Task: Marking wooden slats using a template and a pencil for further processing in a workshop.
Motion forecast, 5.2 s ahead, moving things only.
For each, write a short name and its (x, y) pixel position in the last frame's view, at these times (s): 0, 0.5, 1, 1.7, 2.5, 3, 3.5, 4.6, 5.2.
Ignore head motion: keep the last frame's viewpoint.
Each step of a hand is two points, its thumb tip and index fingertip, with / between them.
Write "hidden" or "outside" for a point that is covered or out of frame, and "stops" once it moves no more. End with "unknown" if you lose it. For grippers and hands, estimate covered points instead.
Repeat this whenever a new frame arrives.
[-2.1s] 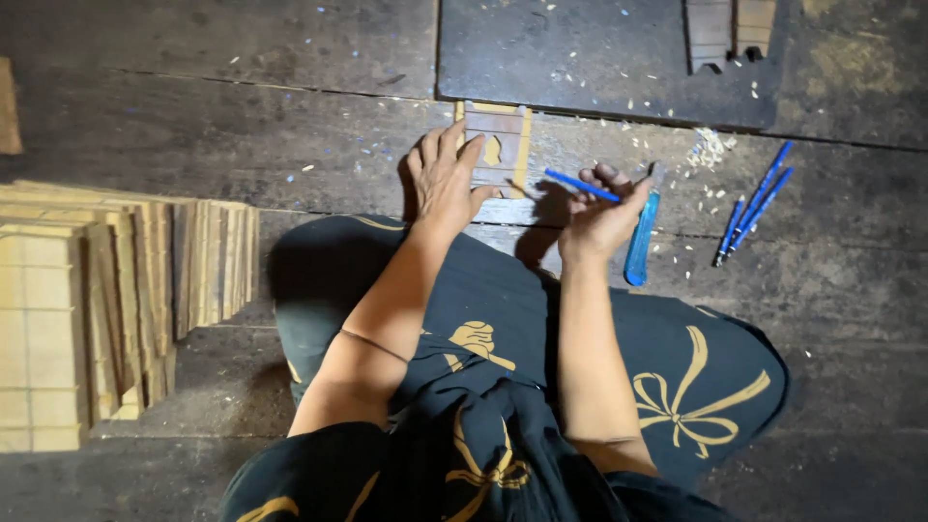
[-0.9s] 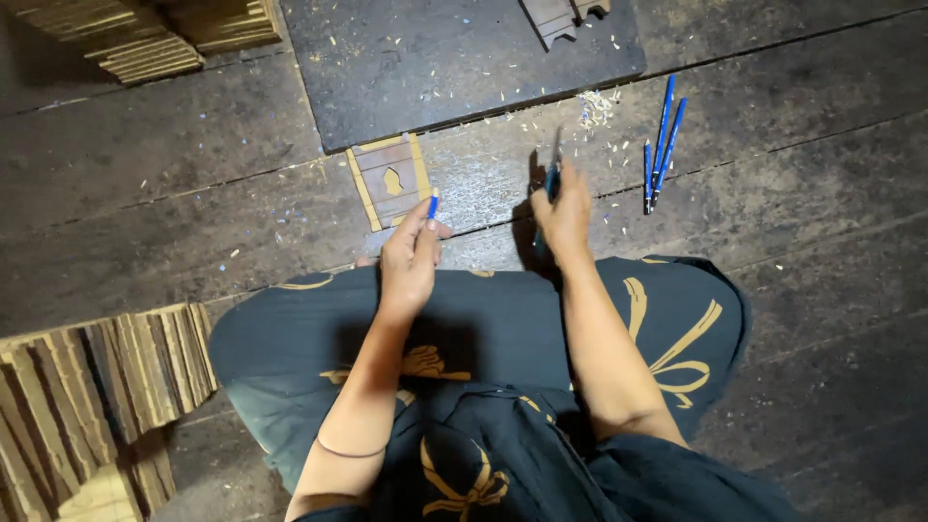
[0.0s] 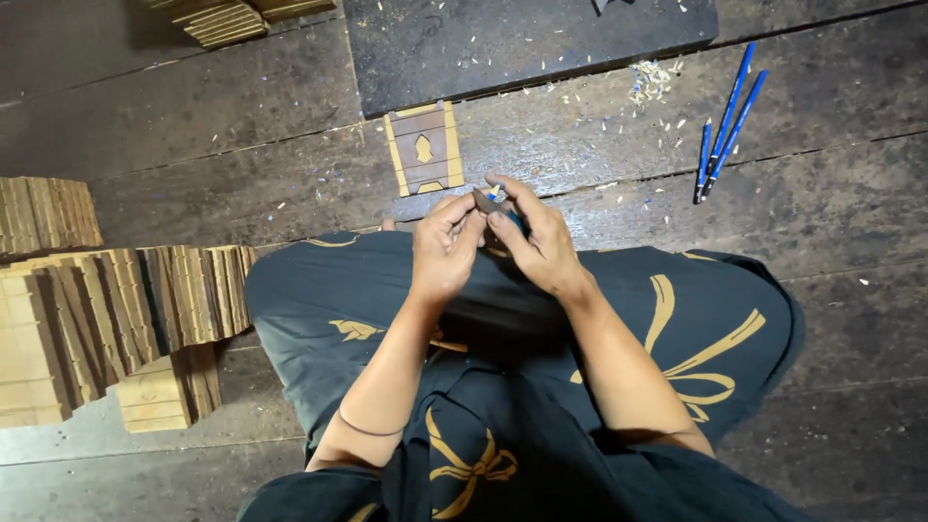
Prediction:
blue pencil with sharpened tip: (470, 215) (496, 181) (522, 171) (472, 188) (471, 197) (454, 199) (454, 201) (450, 207) (442, 205)
blue utility knife: (508, 219) (698, 153) (701, 135) (506, 177) (527, 188) (500, 190) (489, 195) (491, 201) (474, 201)
short blue pencil: (703, 160) (703, 160) (691, 129) (684, 162) stops
long blue pencil: (731, 106) (731, 106) (728, 87) (714, 106) stops
left hand: (479, 210)/(486, 190) (501, 178)/(498, 168) (526, 166)/(529, 151) (482, 173)/(489, 155) (480, 189)/(488, 173) (451, 195)/(457, 175) (460, 196)/(472, 181) (451, 202)/(463, 186) (441, 200)/(450, 185)
right hand: (495, 219)/(492, 177) (682, 162)/(707, 153) (668, 123)/(720, 116) (496, 171)/(488, 134) (499, 180)/(489, 155) (477, 189)/(476, 157) (464, 192)/(456, 160) (462, 201)/(455, 173) (456, 201)/(446, 168)

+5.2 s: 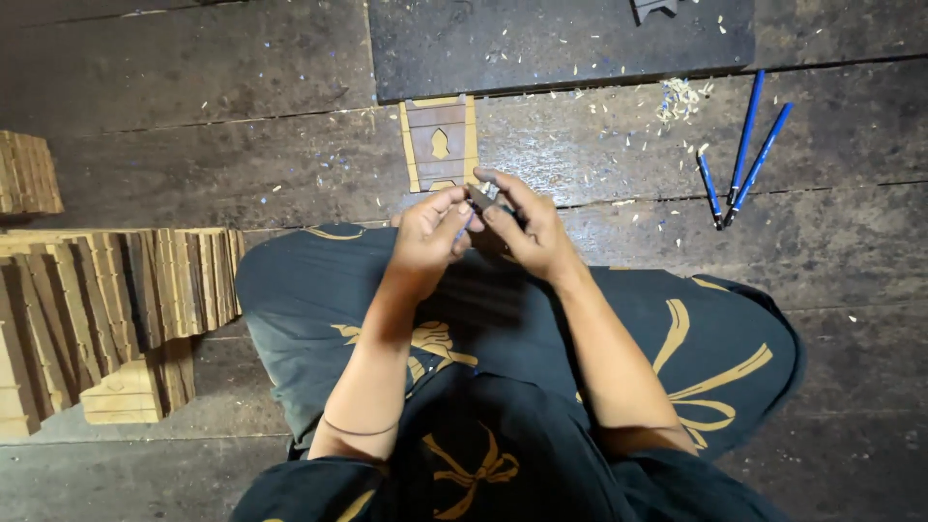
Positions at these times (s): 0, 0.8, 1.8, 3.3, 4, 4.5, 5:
blue pencil with sharpened tip: (467, 212) (443, 223) (463, 231) (462, 222) (460, 214) (460, 220) (421, 213)
blue utility knife: (508, 215) (611, 188) (515, 219) (504, 215) (504, 206) (508, 214) (590, 178)
left hand: (467, 207)/(476, 191) (436, 217)/(448, 202) (468, 210)/(479, 206) (476, 211)/(482, 206) (469, 211)/(468, 194) (479, 212)/(483, 206) (423, 217)/(426, 200)
right hand: (489, 213)/(481, 176) (600, 159)/(592, 138) (485, 214)/(479, 182) (480, 206)/(469, 178) (485, 204)/(476, 171) (480, 210)/(474, 177) (565, 149)/(556, 127)

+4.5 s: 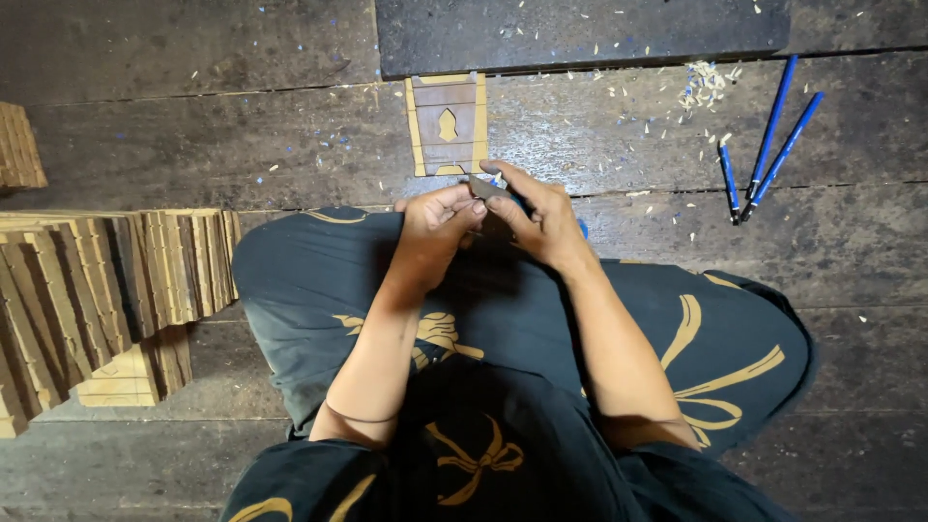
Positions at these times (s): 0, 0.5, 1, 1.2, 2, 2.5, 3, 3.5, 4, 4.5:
blue pencil with sharpened tip: (470, 212) (429, 203) (468, 212) (468, 212) (456, 214) (470, 201) (473, 209) (471, 197) (474, 207) (473, 211)
blue utility knife: (522, 207) (611, 172) (509, 201) (509, 203) (605, 170) (518, 199) (530, 206) (572, 173) (516, 202) (585, 166)
left hand: (490, 204)/(494, 197) (431, 208)/(434, 188) (495, 208)/(488, 183) (494, 209)/(488, 184) (463, 217)/(463, 192) (480, 201)/(478, 178) (495, 203)/(498, 199) (479, 199)/(480, 175) (498, 207)/(493, 185) (490, 210)/(487, 189)
right hand: (492, 202)/(486, 167) (586, 140)/(577, 115) (481, 197)/(475, 157) (482, 197)/(477, 161) (589, 145)/(579, 118) (490, 194)/(480, 157) (495, 200)/(489, 166) (552, 159)/(540, 139) (488, 197)/(480, 166) (568, 148)/(556, 124)

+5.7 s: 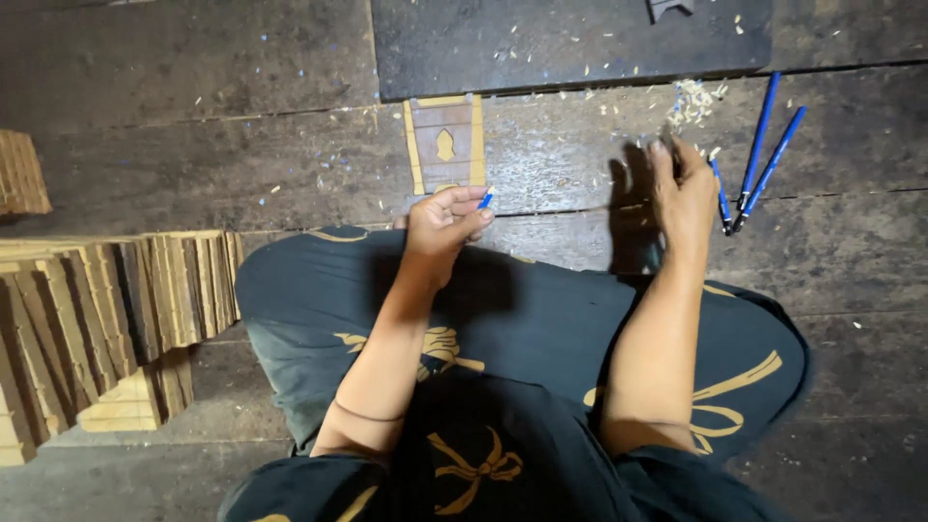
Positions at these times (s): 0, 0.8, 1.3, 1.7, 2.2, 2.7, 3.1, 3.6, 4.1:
blue pencil with sharpened tip: (477, 210) (517, 150) stops
blue utility knife: (676, 174) (696, 214) (591, 199) (627, 197) (580, 231) (579, 235) (579, 226) (553, 219) (562, 226)
short blue pencil: (721, 196) (727, 210) (564, 180) (555, 215) (557, 232) (549, 237) (537, 233) (511, 229) (512, 227)
left hand: (496, 213)/(483, 192) (553, 179)/(549, 154) (562, 179)/(558, 145) (542, 218)/(546, 186) (536, 220)/(543, 200) (537, 226)/(542, 210) (530, 216)/(542, 195) (501, 217)/(507, 194) (508, 216)/(514, 199)
right hand: (653, 144)/(663, 139) (694, 178)/(714, 187) (570, 179)/(558, 169) (620, 186)/(609, 149) (557, 226)/(554, 181) (549, 229)/(551, 190) (550, 213)/(550, 180) (534, 211)/(530, 172) (525, 207)/(520, 181)

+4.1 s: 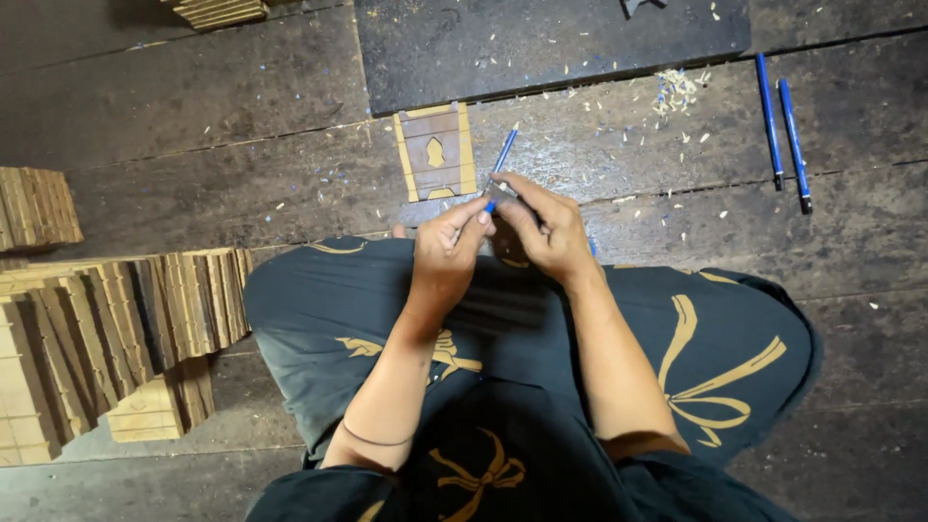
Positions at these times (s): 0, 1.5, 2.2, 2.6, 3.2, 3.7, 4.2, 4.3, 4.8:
blue utility knife: (539, 220) (533, 220) (523, 203) (508, 213) (526, 201) (507, 213) (580, 181) (590, 168) (501, 218)
short blue pencil: (478, 222) (473, 226) (453, 215) (467, 223) (454, 216) (463, 224) (464, 233) (446, 225) (462, 220)
left hand: (487, 215)/(493, 198) (493, 210)/(505, 229) (448, 209)/(460, 184) (471, 211)/(486, 197) (448, 209)/(464, 188) (467, 211)/(481, 198) (458, 227)/(472, 210) (440, 216)/(453, 199) (466, 214)/(474, 200)
right hand: (502, 205)/(495, 180) (495, 210)/(488, 175) (501, 195)/(494, 159) (482, 207)/(472, 176) (504, 195)/(496, 166) (489, 209)/(476, 177) (564, 160)/(557, 142) (580, 144)/(569, 118) (480, 214)/(469, 174)

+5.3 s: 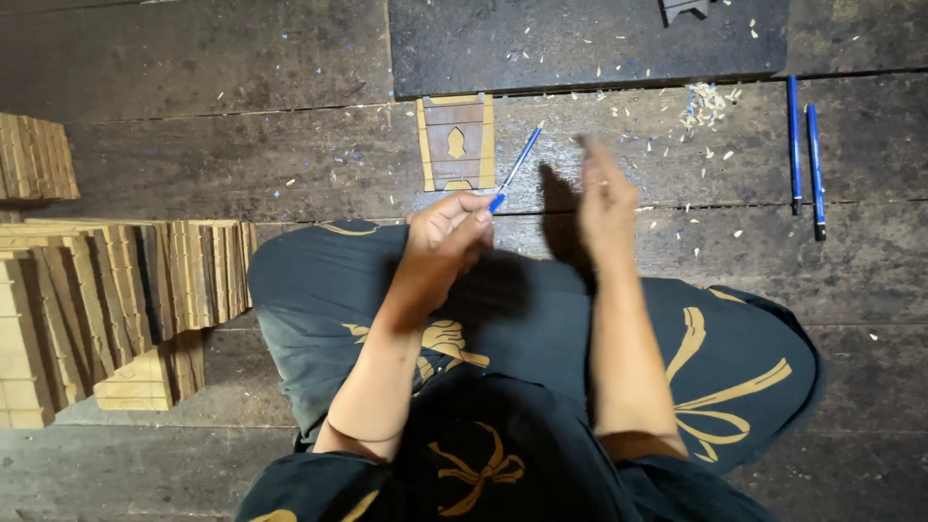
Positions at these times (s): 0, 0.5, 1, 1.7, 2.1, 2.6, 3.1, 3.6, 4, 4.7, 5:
blue utility knife: (600, 186) (523, 213) (523, 213) (607, 182) (523, 211) (525, 217) (542, 215) (638, 181) (531, 205) (534, 218) (542, 220)
short blue pencil: (484, 216) (484, 213) (484, 214) (445, 209) (479, 222) (484, 226) (488, 222) (440, 217) (479, 212) (479, 220) (480, 222)
left hand: (486, 211)/(498, 201) (485, 206)/(497, 191) (489, 205)/(503, 195) (444, 199)/(457, 185) (481, 203)/(500, 194) (487, 204)/(498, 219) (494, 207)/(496, 217) (439, 207)/(454, 200) (480, 199)/(496, 195) (490, 204)/(496, 227) (492, 208)/(493, 233)
right hand: (592, 162)/(580, 134) (502, 209)/(495, 171) (502, 209)/(492, 178) (592, 157)/(584, 132) (504, 208)/(497, 171) (499, 210)/(492, 178) (506, 210)/(501, 178) (628, 158)/(621, 131) (518, 202)/(506, 171) (500, 210)/(494, 179) (501, 211)/(495, 181)

